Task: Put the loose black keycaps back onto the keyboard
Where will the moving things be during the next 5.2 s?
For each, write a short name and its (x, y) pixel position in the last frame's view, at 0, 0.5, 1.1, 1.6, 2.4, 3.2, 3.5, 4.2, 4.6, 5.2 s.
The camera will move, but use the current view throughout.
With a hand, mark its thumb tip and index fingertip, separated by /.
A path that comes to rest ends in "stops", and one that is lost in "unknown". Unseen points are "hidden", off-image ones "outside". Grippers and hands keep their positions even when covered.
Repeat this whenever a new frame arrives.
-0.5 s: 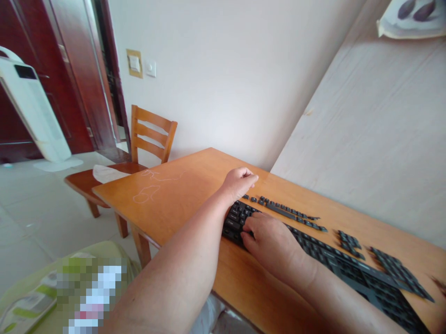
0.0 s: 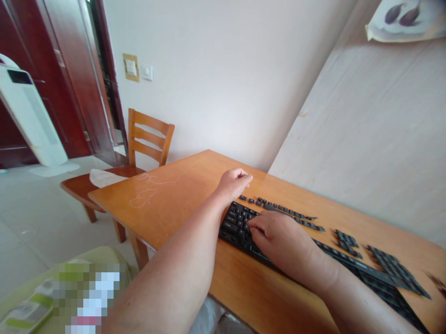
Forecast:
left hand: (252, 178)/(248, 183) (252, 180)/(248, 185) (252, 181)/(249, 186) (251, 179)/(248, 184) (251, 179)/(248, 184) (252, 180)/(249, 185) (252, 180)/(248, 186) (248, 179)/(246, 185) (240, 179)/(238, 186) (237, 182)/(235, 188)
right hand: (255, 229)/(254, 241) (252, 245)/(249, 251) (251, 248)/(247, 250) (247, 236)/(248, 242) (247, 232)/(249, 232) (247, 235)/(246, 237) (246, 235)/(246, 238) (255, 238)/(255, 251) (270, 210)/(262, 213) (269, 198)/(266, 199)

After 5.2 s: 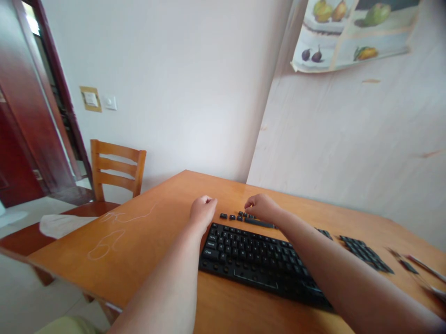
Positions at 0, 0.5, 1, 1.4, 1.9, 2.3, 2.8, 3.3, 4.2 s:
black keycap: (241, 213) (241, 213) (240, 212) (240, 212) (236, 246) (234, 258) (232, 258) hidden hidden
right hand: (249, 211)/(247, 213) (242, 214)/(244, 215) (242, 214)/(243, 214) (242, 214)/(244, 215) (240, 250)/(238, 250) (237, 263)/(237, 264) (236, 262)/(240, 266) (235, 262)/(238, 270) (242, 268)/(246, 279)

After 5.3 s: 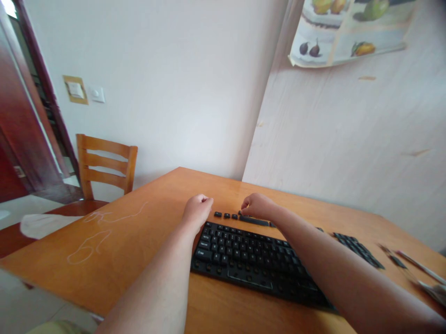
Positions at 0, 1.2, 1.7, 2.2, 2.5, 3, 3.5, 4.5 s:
black keycap: (241, 212) (236, 232) (235, 259) (233, 261) (233, 261) hidden hidden hidden
right hand: (244, 213)/(244, 213) (239, 234)/(238, 234) (238, 264)/(239, 266) (237, 265)/(241, 269) (236, 265)/(241, 270) (237, 263)/(240, 271) (254, 242)/(250, 251) (247, 214)/(246, 212)

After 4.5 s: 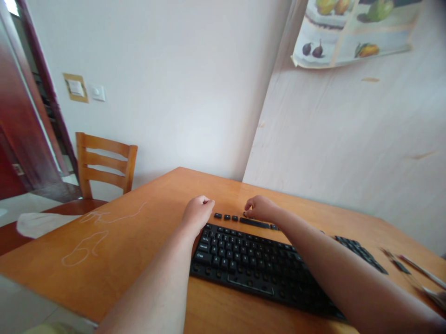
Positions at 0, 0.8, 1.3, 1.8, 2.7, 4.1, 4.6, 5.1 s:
black keycap: (245, 213) (245, 254) (243, 267) hidden hidden hidden hidden hidden
left hand: (213, 203)/(212, 211) (213, 204)/(212, 210) (213, 204)/(212, 210) (213, 204)/(212, 210) (213, 203)/(211, 210) (248, 194)/(242, 196) (304, 220)/(287, 212) (308, 224)/(292, 219)
right hand: (247, 215)/(247, 214) (251, 255)/(248, 256) (247, 270)/(250, 276) (245, 269)/(250, 279) (265, 262)/(268, 274) unknown

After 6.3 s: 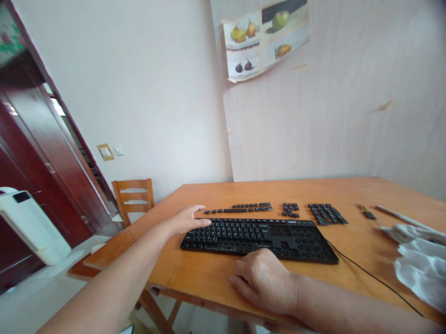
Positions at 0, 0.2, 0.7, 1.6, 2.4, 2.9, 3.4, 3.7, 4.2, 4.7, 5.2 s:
left hand: (209, 223)/(207, 209) (210, 245)/(210, 210) (213, 258)/(216, 212) (213, 237)/(212, 208) (219, 219)/(216, 204) (230, 206)/(231, 204) (233, 208)/(232, 205) (234, 208)/(234, 206) (234, 209)/(235, 203) (234, 209)/(237, 201) (233, 207)/(233, 205)
right hand: (235, 281)/(244, 284) (234, 279)/(242, 281) (235, 274)/(242, 276) (236, 274)/(243, 277) (236, 274)/(242, 279) (236, 275)/(243, 277) (233, 263)/(240, 264) stops

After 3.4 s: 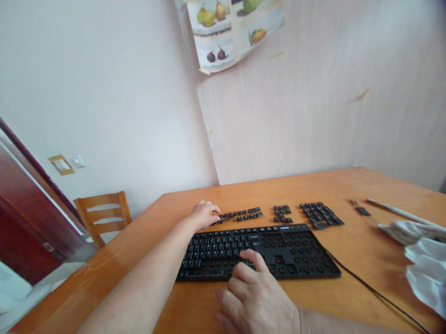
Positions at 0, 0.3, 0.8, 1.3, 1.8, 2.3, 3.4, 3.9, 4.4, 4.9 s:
black keycap: (220, 215) (220, 215) (220, 215) (220, 215) (219, 215) (218, 215) (204, 260) (204, 262) hidden hidden
left hand: (219, 219)/(219, 215) (220, 219)/(221, 216) (221, 220)/(221, 213) (221, 222)/(223, 210) (219, 218)/(220, 215) (218, 218)/(217, 216) (202, 267)/(201, 262) (203, 268)/(202, 268) (198, 273)/(206, 273) (200, 276)/(208, 273)
right hand: (220, 307)/(229, 306) (220, 306)/(230, 306) (223, 303)/(233, 304) (223, 303)/(232, 303) (223, 301)/(233, 302) (226, 299)/(231, 302) (234, 279)/(229, 279) stops

